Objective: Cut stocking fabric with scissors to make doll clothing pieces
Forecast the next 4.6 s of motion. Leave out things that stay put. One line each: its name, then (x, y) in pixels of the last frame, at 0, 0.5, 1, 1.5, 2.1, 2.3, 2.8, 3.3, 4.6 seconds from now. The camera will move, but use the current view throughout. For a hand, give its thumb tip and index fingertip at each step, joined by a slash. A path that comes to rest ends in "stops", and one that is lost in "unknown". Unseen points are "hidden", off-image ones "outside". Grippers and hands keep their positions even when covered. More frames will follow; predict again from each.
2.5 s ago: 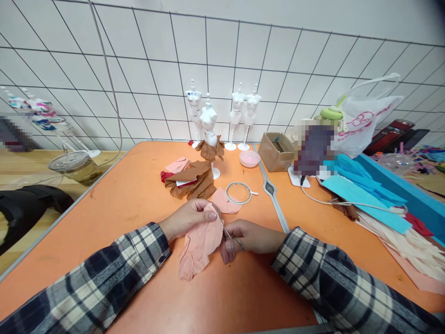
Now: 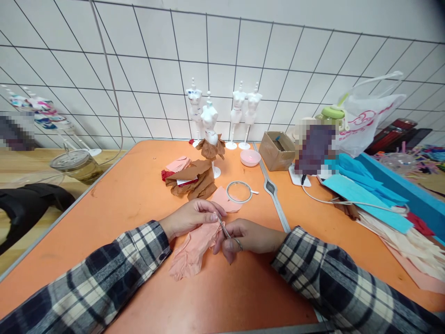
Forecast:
peach stocking fabric piece: (195, 248) (196, 246) (194, 250) (192, 252) (192, 251) (207, 237) (211, 228) (236, 229) (215, 228)
small metal scissors: (226, 232) (226, 230) (226, 233) (226, 233) (227, 235) (242, 204) (242, 200) (245, 195) (242, 203)
left hand: (219, 219)/(217, 221) (219, 215)/(218, 216) (221, 224)/(218, 226) (221, 229)/(217, 230) (222, 227)/(219, 229) (218, 206)/(216, 209) (212, 194)/(210, 195) (226, 245)/(227, 240) (215, 200)/(221, 195)
right hand: (226, 247)/(215, 257) (225, 246)/(214, 255) (225, 247)/(216, 258) (225, 246)/(214, 258) (223, 249)/(220, 258) (234, 215)/(234, 221) (232, 212)/(238, 209) (240, 202)/(240, 198) (229, 215)/(238, 211)

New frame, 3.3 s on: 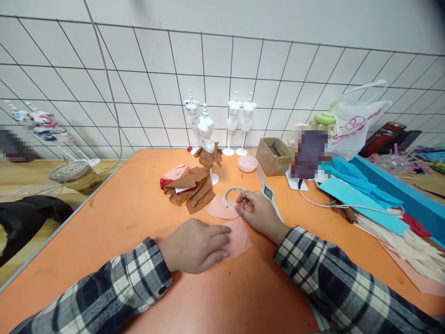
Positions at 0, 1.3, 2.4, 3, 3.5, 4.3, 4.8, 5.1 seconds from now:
peach stocking fabric piece: (235, 237) (214, 236) (208, 209) (214, 210) (214, 211) (210, 212) stops
small metal scissors: (243, 201) (240, 210) (232, 235) (232, 236) (231, 240) stops
left hand: (225, 254)/(226, 248) (213, 208)/(219, 202) (214, 215)/(221, 203) (218, 220)/(227, 207) (218, 220)/(226, 211) (219, 221)/(225, 217) (221, 224)/(228, 219) (220, 222)/(227, 215)
right hand: (239, 209)/(239, 205) (227, 223)/(236, 218) (225, 249)/(225, 257) (222, 250)/(227, 258) (219, 258)/(223, 261) stops

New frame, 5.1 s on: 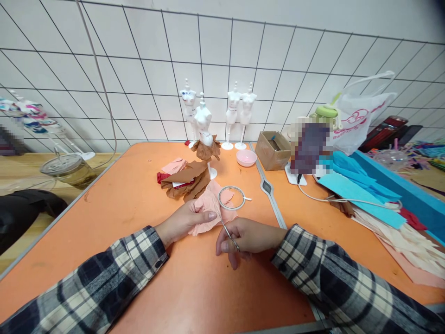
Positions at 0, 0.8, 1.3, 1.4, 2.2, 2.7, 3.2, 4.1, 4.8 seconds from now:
left hand: (217, 216)/(225, 209) (218, 220)/(228, 205) (219, 225)/(229, 209) (218, 222)/(228, 205) (220, 224)/(229, 205) (220, 225)/(231, 209) (222, 226)/(232, 209) (219, 217)/(228, 212) (218, 222)/(225, 210)

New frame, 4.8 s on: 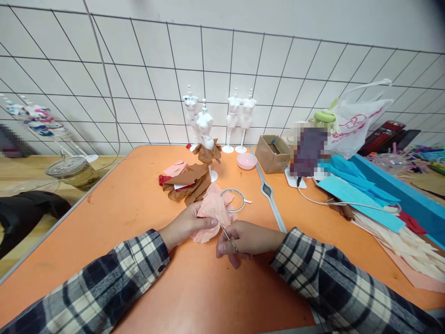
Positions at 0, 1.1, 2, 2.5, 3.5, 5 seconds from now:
peach stocking fabric piece: (213, 211) (215, 216) (213, 205) (215, 218) (222, 215) (216, 222)
small metal scissors: (227, 236) (236, 233) (235, 221) (254, 191) (247, 199) (237, 211)
left hand: (219, 224)/(226, 213) (215, 224)/(224, 190) (203, 191)/(216, 192) (217, 206)/(213, 208) (220, 209)/(220, 211) (213, 198)/(214, 207)
right hand: (216, 253)/(220, 259) (244, 239)/(234, 269) (245, 227)/(222, 244) (243, 203)/(234, 203) (230, 206)/(228, 204) (224, 215)/(231, 215)

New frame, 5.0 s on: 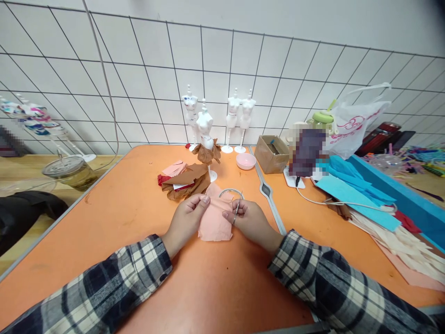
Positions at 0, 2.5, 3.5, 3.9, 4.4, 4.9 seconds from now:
peach stocking fabric piece: (216, 222) hidden (208, 198) stops
small metal scissors: (236, 211) (226, 232) (225, 232) (226, 237) (227, 237) (224, 234)
right hand: (224, 215)/(230, 215) (211, 245)/(210, 253) (229, 247)/(211, 271) (241, 247)/(220, 283) (234, 252)/(213, 276) (222, 257)/(204, 267)

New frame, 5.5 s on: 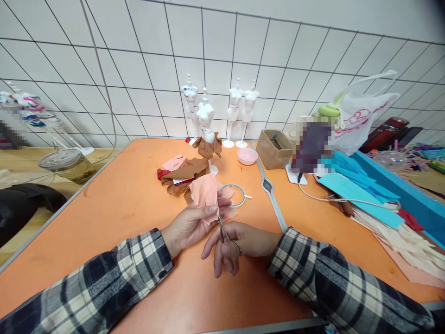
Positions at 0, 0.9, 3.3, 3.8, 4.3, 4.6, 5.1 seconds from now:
peach stocking fabric piece: (206, 194) (209, 197) hidden (209, 198) (209, 202) stops
left hand: (218, 209)/(221, 200) (223, 211)/(229, 213) unknown
right hand: (221, 252)/(205, 262) (222, 247)/(205, 253) (214, 244)/(204, 252) (218, 242)/(204, 252) (216, 241)/(206, 253) (214, 243)/(207, 255) (215, 241)/(207, 251)

